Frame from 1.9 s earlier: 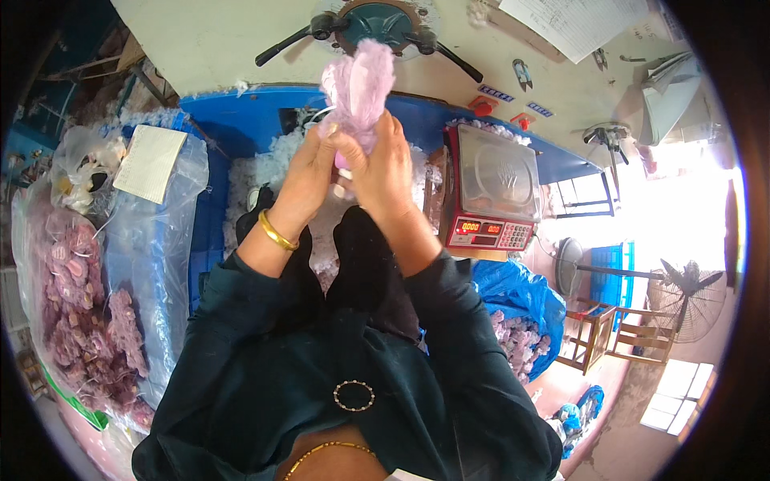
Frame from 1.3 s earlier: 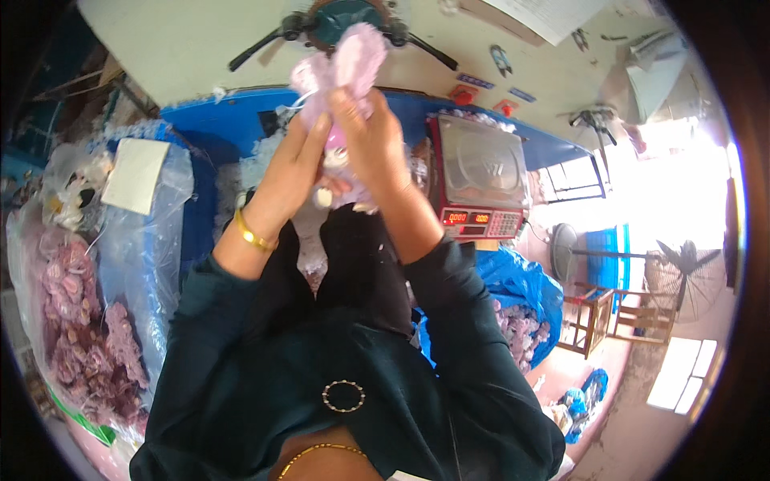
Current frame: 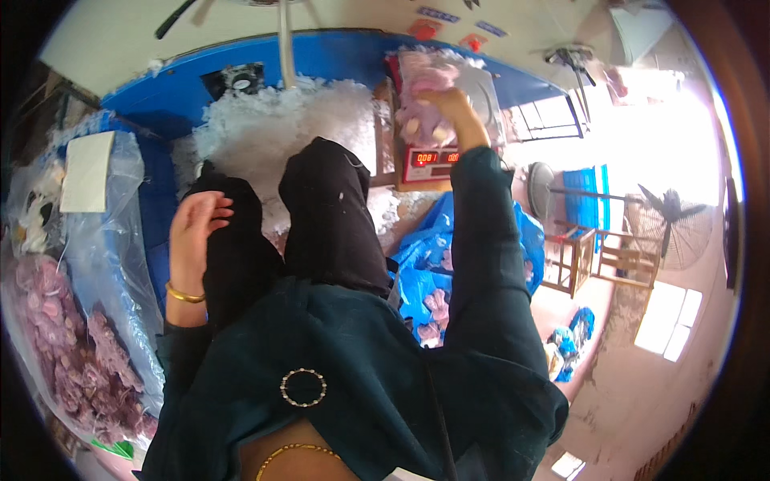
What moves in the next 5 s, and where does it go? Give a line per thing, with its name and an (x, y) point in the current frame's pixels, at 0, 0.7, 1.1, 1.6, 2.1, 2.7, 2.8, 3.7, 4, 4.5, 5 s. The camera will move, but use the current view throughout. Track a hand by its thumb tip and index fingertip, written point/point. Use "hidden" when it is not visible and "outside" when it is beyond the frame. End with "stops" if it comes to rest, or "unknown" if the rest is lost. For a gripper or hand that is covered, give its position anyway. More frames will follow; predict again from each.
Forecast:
pink plush bunny: (423, 106) (324, 52) (342, 63) hidden hidden hidden hidden hidden hidden hidden hidden
pink plush bunny: (109, 349) (109, 349) (109, 349) (100, 337) (204, 184) (263, 187) (262, 184) (262, 61) (273, 58) (296, 63) (291, 75)
left hand: (209, 198)/(219, 196) (342, 98)/(300, 52) (270, 150)/(234, 111) (110, 318)/(109, 326) (212, 185)/(191, 174) (258, 180)/(262, 165) (268, 185)/(275, 171) (273, 58)/(276, 43) (267, 38)/(286, 41) (288, 112)/(282, 92) (299, 116)/(269, 94)
right hand: (412, 101)/(426, 97) (305, 106)/(319, 50) (321, 118)/(330, 75) (448, 188)/(449, 178) (250, 203)/(239, 169) (276, 193)/(256, 150) (278, 191)/(257, 153) (284, 58)/(303, 35) outside (282, 64)/(304, 39) (304, 20)/(315, 21)

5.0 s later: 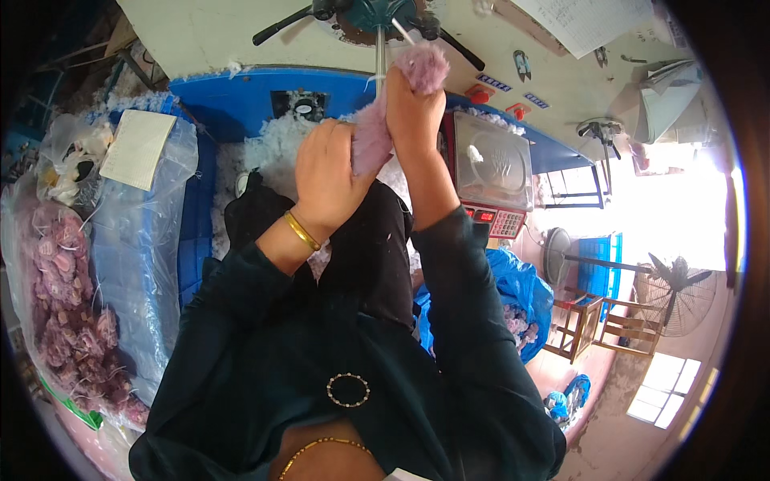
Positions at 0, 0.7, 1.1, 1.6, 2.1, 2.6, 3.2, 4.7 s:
pink plush bunny: (383, 120) (357, 183) (373, 82) (374, 128) (366, 134) (373, 128) (390, 78) (371, 115)
left hand: (374, 156)/(354, 130) (354, 163)/(370, 159) (368, 115)/(368, 121) (361, 133)/(365, 134) (388, 171)/(367, 159) (341, 130)/(365, 118) (373, 132)/(376, 114) (354, 123)/(358, 110)
right hand: (392, 70)/(398, 72) (343, 216)/(365, 199) (369, 64)/(380, 66) (370, 103)/(388, 109) (364, 99)/(381, 108) (375, 95)/(393, 110) (384, 89)/(381, 94) (353, 110)/(367, 96)

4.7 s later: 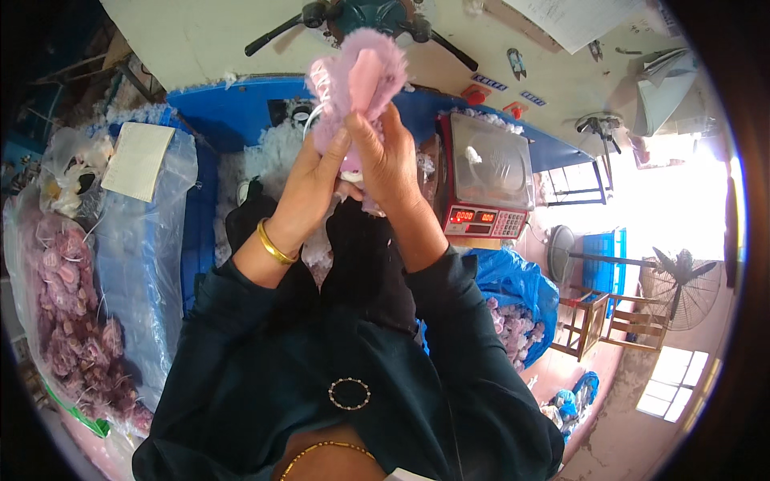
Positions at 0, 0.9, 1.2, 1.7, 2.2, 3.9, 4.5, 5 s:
pink plush bunny: (354, 126) (361, 112) (375, 165) (488, 172) (492, 174) hidden hidden hidden
pink plush bunny: hidden hidden hidden hidden hidden (102, 338) (263, 186) (318, 198)
left hand: (347, 131)/(352, 118) (354, 115)/(362, 107) (357, 180)/(364, 157) (315, 207)/(331, 214) (281, 215)/(296, 218) (108, 327)/(102, 320) (235, 184)/(242, 162) (314, 206)/(322, 194)
right hand: (345, 119)/(361, 104) (351, 85)/(370, 96) (354, 209)/(384, 142) (494, 160)/(511, 156) (504, 157)/(502, 167) (499, 254)/(501, 244) (288, 208)/(287, 177) (339, 203)/(335, 185)

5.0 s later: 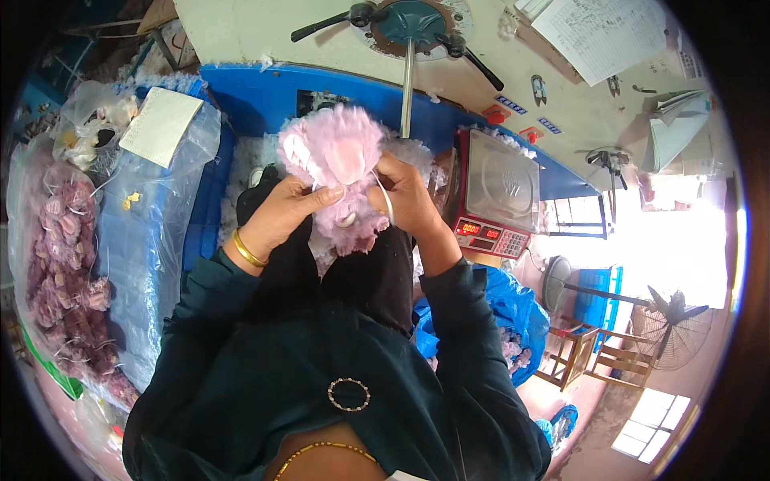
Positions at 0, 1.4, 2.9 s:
pink plush bunny: (340, 183) (399, 128) (408, 115)
left hand: (337, 189)/(345, 180) (383, 124)/(385, 113) (386, 158)/(373, 139)
right hand: (359, 191)/(358, 174) (406, 145)/(413, 128) (409, 101)/(412, 86)

